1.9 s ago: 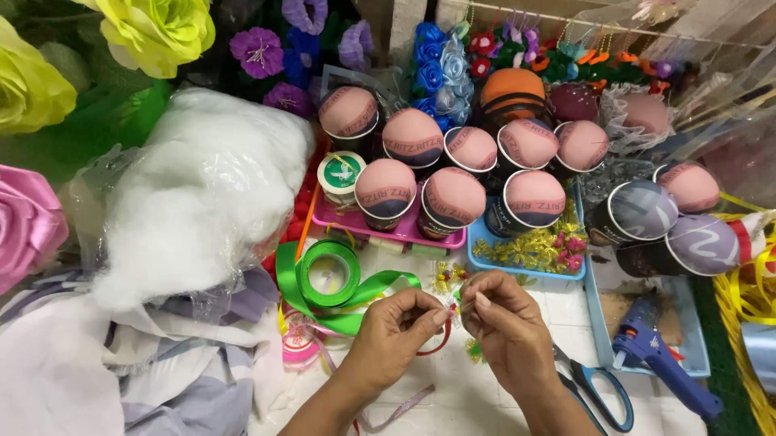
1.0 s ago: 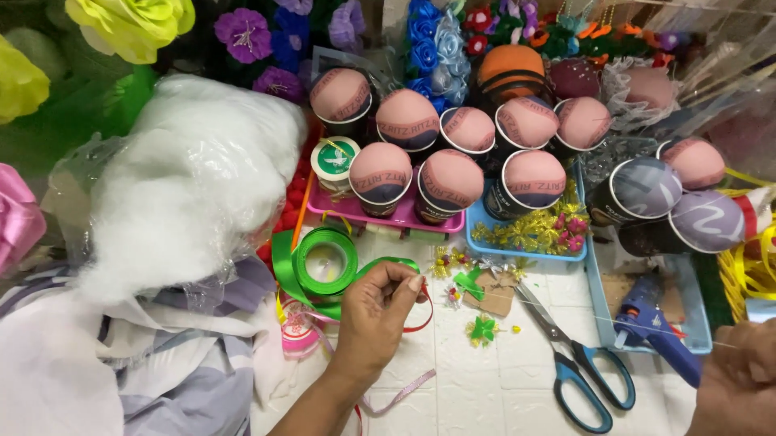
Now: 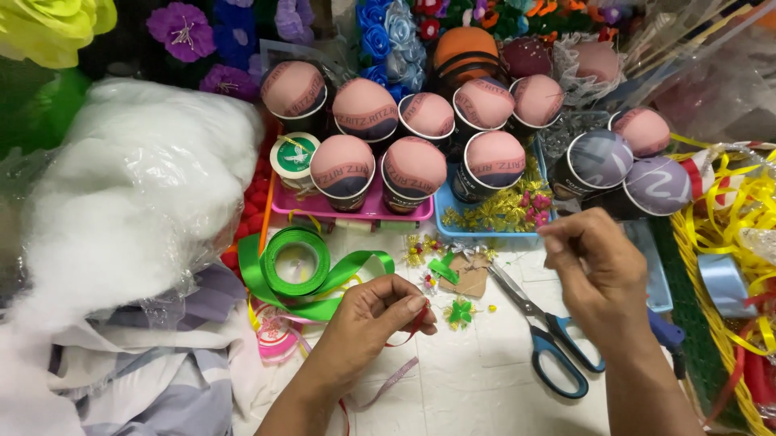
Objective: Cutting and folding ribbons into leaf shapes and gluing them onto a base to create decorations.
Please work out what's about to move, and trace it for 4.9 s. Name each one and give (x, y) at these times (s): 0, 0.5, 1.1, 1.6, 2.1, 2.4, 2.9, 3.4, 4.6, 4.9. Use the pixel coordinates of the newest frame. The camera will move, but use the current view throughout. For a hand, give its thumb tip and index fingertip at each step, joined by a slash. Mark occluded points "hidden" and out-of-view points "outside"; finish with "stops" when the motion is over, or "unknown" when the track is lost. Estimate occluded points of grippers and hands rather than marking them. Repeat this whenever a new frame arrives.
blue-handled scissors: (543, 325) (543, 325) (543, 325) (543, 325) (543, 325) (545, 324) (570, 342) (474, 378) (453, 362) (481, 354)
thin red ribbon: (411, 333) (411, 330) (404, 324) (399, 327) (408, 324) (409, 319) (419, 323) stops
sewing needle with thread: (540, 230) (499, 171) (409, 151) (435, 164) stops
left hand: (422, 299)/(423, 307) (421, 297)/(422, 306) (412, 289)/(415, 297) stops
right hand: (552, 237)/(545, 239) (516, 190)/(498, 180) (434, 164)/(427, 169) (492, 204)/(492, 168) (570, 393)/(572, 339) (568, 376)/(575, 325) (593, 389)/(596, 363) (471, 406)/(470, 404) (451, 395)/(468, 399) (496, 351)/(478, 386)

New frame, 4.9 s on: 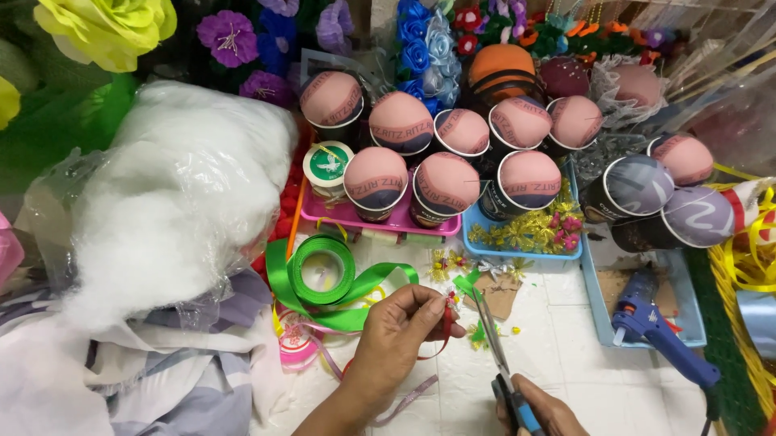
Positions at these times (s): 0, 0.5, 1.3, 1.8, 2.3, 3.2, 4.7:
blue-handled scissors: (506, 375) (518, 363) (510, 377) (506, 376) (510, 380) (511, 397) (511, 396)
thin red ribbon: (445, 337) (351, 352) stops
left hand: (442, 300)/(445, 310) (453, 317)/(453, 306) (457, 326)/(445, 297) (459, 330)/(445, 289) (463, 334)/(448, 304) (464, 346)/(467, 347) (469, 351)/(473, 353)
right hand: (515, 371)/(495, 406) (521, 408)/(512, 405) (505, 426)/(529, 407) (505, 420)/(524, 407) (508, 426)/(532, 418) (510, 430)/(541, 428) (509, 435)/(544, 427)

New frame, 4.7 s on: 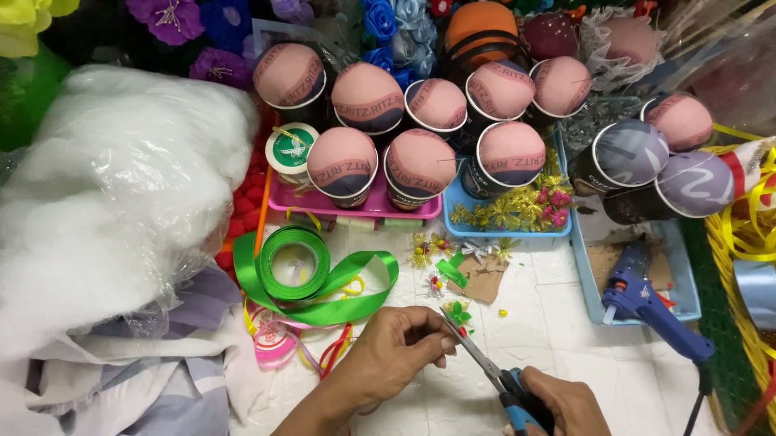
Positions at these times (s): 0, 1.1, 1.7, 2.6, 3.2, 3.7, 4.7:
blue-handled scissors: (501, 381) (550, 367) (563, 344) (567, 343) (561, 329) stops
small folded red ribbon piece: hidden (446, 327) hidden hidden (486, 292) (493, 303) (492, 298)
left hand: (453, 342)/(457, 343) (440, 317)/(443, 334) (410, 296)/(405, 279) (440, 252)/(446, 253) (484, 286)/(484, 296) (489, 295)/(482, 312) (486, 296)/(483, 303)
right hand: (501, 419)/(536, 408) (541, 403)/(551, 394) (564, 370)/(586, 364) (556, 369)/(578, 362) (553, 343)/(551, 316) (506, 308)/(499, 305) (514, 300)/(498, 297)

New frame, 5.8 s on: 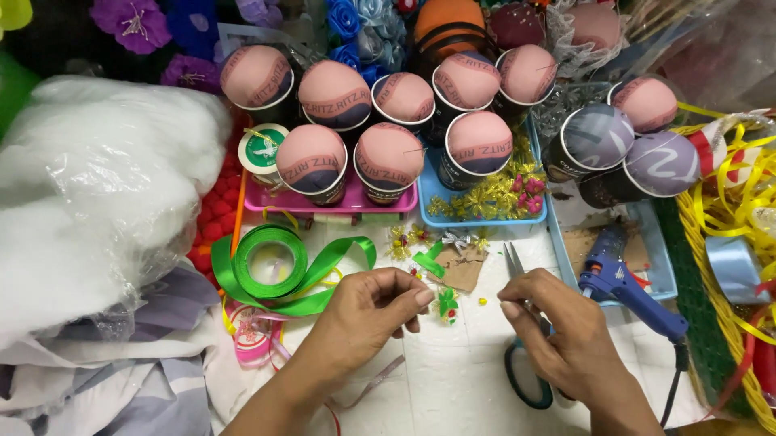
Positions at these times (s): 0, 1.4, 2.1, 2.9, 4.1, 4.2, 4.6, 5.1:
thin pink ribbon: hidden (287, 380) (287, 380) (326, 335) (460, 370) (465, 369) (493, 358) (494, 332)
left hand: (431, 293)/(426, 304) (422, 301)/(418, 297) (290, 326)/(283, 310) (315, 345)/(305, 344) (445, 397)/(439, 386) (447, 394)/(444, 384) (456, 366)/(454, 363) (470, 342)/(467, 352)
right hand: (510, 303)/(505, 306) (481, 326)/(477, 320) (502, 340)/(495, 334) (500, 348)/(491, 341) (460, 358)/(463, 375) (465, 360)/(471, 372) (496, 349)/(490, 350) (643, 324)/(660, 289)

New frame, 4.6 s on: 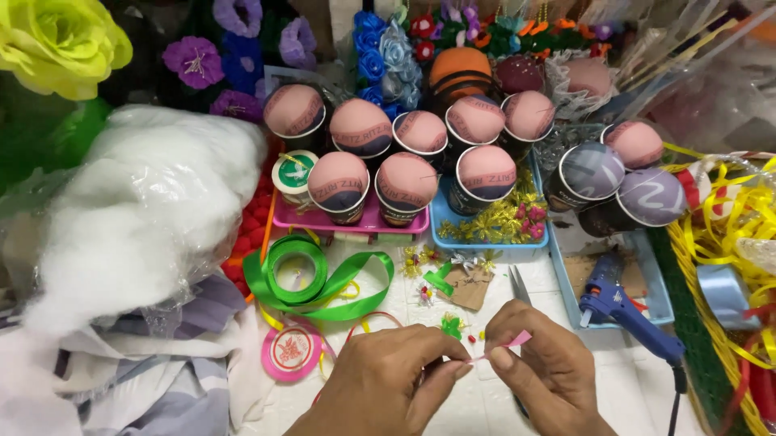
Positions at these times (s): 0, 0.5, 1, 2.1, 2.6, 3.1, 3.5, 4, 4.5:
blue hot glue gun: (616, 306) (617, 303) (615, 303) (553, 328) (544, 322) stops
thin pink ribbon: (497, 349) (498, 342) (468, 352) (470, 288) stops
left hand: (464, 366)/(462, 364) (475, 354)/(473, 364) (443, 365)/(442, 378) (448, 303)/(442, 323) stops
right hand: (500, 350)/(494, 353) (641, 348)/(655, 315) (638, 341)/(641, 299) (554, 357)/(552, 355) (544, 348)/(540, 348) (544, 349)/(544, 353) (542, 348)/(547, 358) (542, 348)/(541, 349) (542, 347)/(542, 347)

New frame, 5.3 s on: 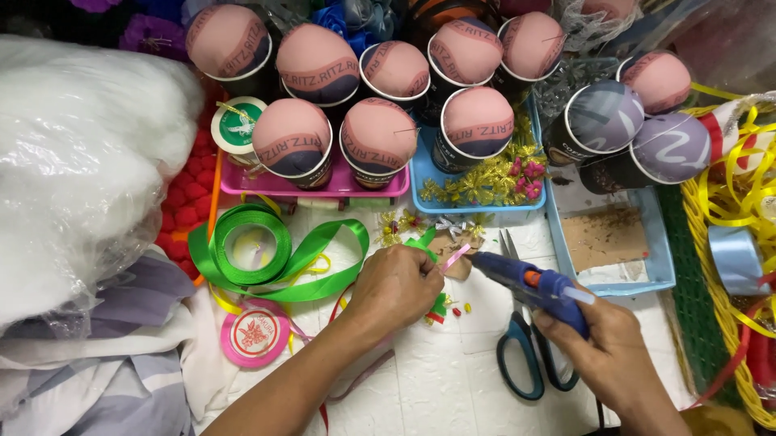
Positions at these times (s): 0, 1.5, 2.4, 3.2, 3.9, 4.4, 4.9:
blue hot glue gun: (543, 287) (627, 282) stops
thin pink ribbon: (455, 257) (477, 305) (460, 302) (462, 301) (463, 316) (426, 336) (428, 339)
left hand: (439, 268)/(421, 297) (465, 321)/(463, 336) (452, 316)/(470, 318) (458, 311)/(467, 329) (459, 322)/(458, 332) (429, 325)/(429, 322) (430, 328)/(429, 324)
right hand: (541, 317)/(538, 303) (498, 300)/(496, 306) (480, 312)/(463, 294) (498, 309)/(492, 284) (475, 299)/(481, 318) (480, 243)/(484, 223) (463, 245)/(460, 239)

